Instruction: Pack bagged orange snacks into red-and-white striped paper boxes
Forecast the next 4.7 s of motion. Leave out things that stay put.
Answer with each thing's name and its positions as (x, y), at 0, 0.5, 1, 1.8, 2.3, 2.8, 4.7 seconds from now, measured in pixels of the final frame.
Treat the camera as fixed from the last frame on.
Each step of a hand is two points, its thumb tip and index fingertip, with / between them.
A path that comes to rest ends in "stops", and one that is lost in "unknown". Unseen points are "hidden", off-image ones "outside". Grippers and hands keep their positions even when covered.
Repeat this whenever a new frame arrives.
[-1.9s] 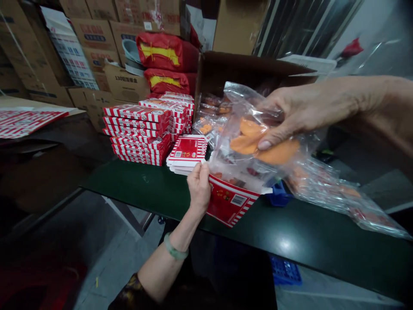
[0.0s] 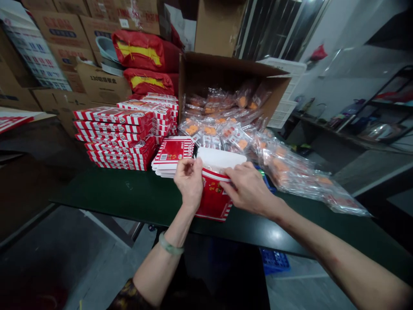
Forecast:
red-and-white striped paper box: (214, 194) (218, 194) (215, 190) (216, 194) (215, 190) (215, 188) (222, 183)
left hand: (198, 161)/(195, 165) (199, 165)/(200, 168) (203, 165)/(203, 168) (207, 167)/(208, 172) (208, 175)/(208, 170) (211, 175)/(210, 169) (220, 171)/(218, 168)
right hand: (226, 182)/(227, 179) (237, 190)/(247, 179) (239, 176)/(244, 167) (234, 178)/(228, 177) (242, 179)/(240, 173) (242, 175)/(240, 173) (271, 173)/(270, 174)

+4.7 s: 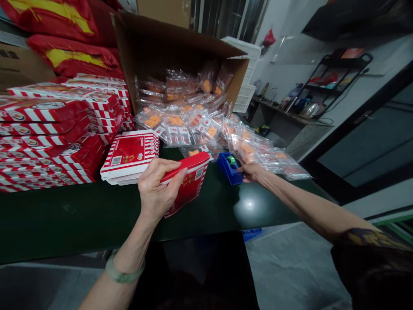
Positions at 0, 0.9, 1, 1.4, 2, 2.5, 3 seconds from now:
red-and-white striped paper box: (188, 183) (190, 179) (194, 183) (206, 191) (182, 207) (142, 167) (35, 148)
left hand: (184, 170)/(180, 167) (188, 182)/(182, 178) (194, 188)/(187, 185) (205, 201)/(202, 202) (164, 202)/(152, 203) (99, 207)/(87, 198) outside
right hand: (239, 157)/(239, 158) (204, 176)/(205, 191) (198, 175)/(203, 192) (205, 181)/(213, 207) (195, 192)/(208, 182) (175, 166)/(158, 162) (114, 139)/(83, 103)

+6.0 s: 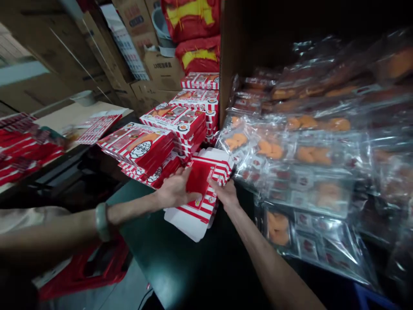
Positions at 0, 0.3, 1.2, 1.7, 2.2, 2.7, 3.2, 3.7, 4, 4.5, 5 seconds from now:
red-and-white striped paper box: (199, 185) (203, 187) (201, 192) (178, 293) outside outside outside outside outside outside outside
left hand: (200, 198)/(194, 174) (205, 211)/(196, 184) (215, 235)/(211, 206) outside/(192, 260) outside outside/(235, 282) outside outside outside outside outside

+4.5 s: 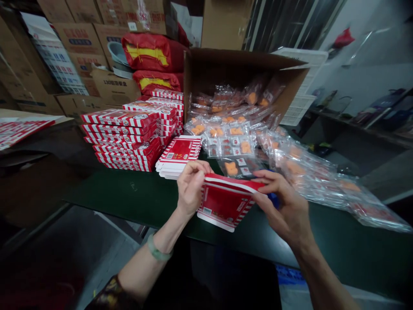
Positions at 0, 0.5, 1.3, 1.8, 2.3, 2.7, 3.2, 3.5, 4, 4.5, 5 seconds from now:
red-and-white striped paper box: (226, 201) (230, 204) (232, 205) (228, 204) (228, 204) (228, 200) (234, 205) (234, 203) (228, 198) (228, 199) (235, 192)
left hand: (205, 175)/(205, 172) (225, 182)/(223, 181) (209, 172)/(214, 162) (209, 168)/(219, 163) (218, 169)/(223, 165) (214, 168)/(217, 169) (218, 171)/(219, 173) (217, 172)/(220, 172) (218, 175)/(214, 173) (224, 181)/(222, 178) (232, 182)/(230, 179)
right hand: (257, 194)/(260, 196) (235, 182)/(243, 181) (230, 188)/(230, 181) (230, 180)/(223, 175) (230, 179)/(222, 177) (250, 187)/(242, 176) (260, 184)/(254, 186) (257, 198)/(255, 187) (252, 184)/(248, 181) (246, 190)/(246, 184) (285, 185)/(285, 188)

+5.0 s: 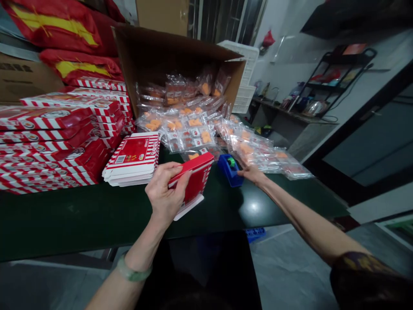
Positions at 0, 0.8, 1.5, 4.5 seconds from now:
red-and-white striped paper box: (192, 183) (190, 183) (197, 180) (137, 200)
left hand: (188, 173)/(185, 171) (185, 172)/(182, 169) (196, 186)/(199, 183) (129, 198)/(124, 200)
right hand: (240, 165)/(240, 167) (235, 180)/(233, 182) (195, 169)/(194, 192) (199, 123)/(201, 122)

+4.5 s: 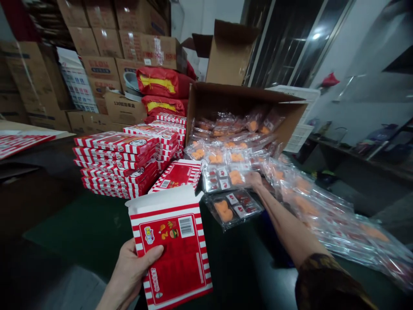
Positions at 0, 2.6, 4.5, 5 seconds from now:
red-and-white striped paper box: (171, 248) (225, 246) (229, 257) (232, 252)
clear bag of orange snacks: (226, 177) hidden (266, 185) (237, 205)
left hand: (166, 246)/(159, 240) (210, 266)/(209, 231) (199, 216)/(196, 205) (208, 208)/(197, 200)

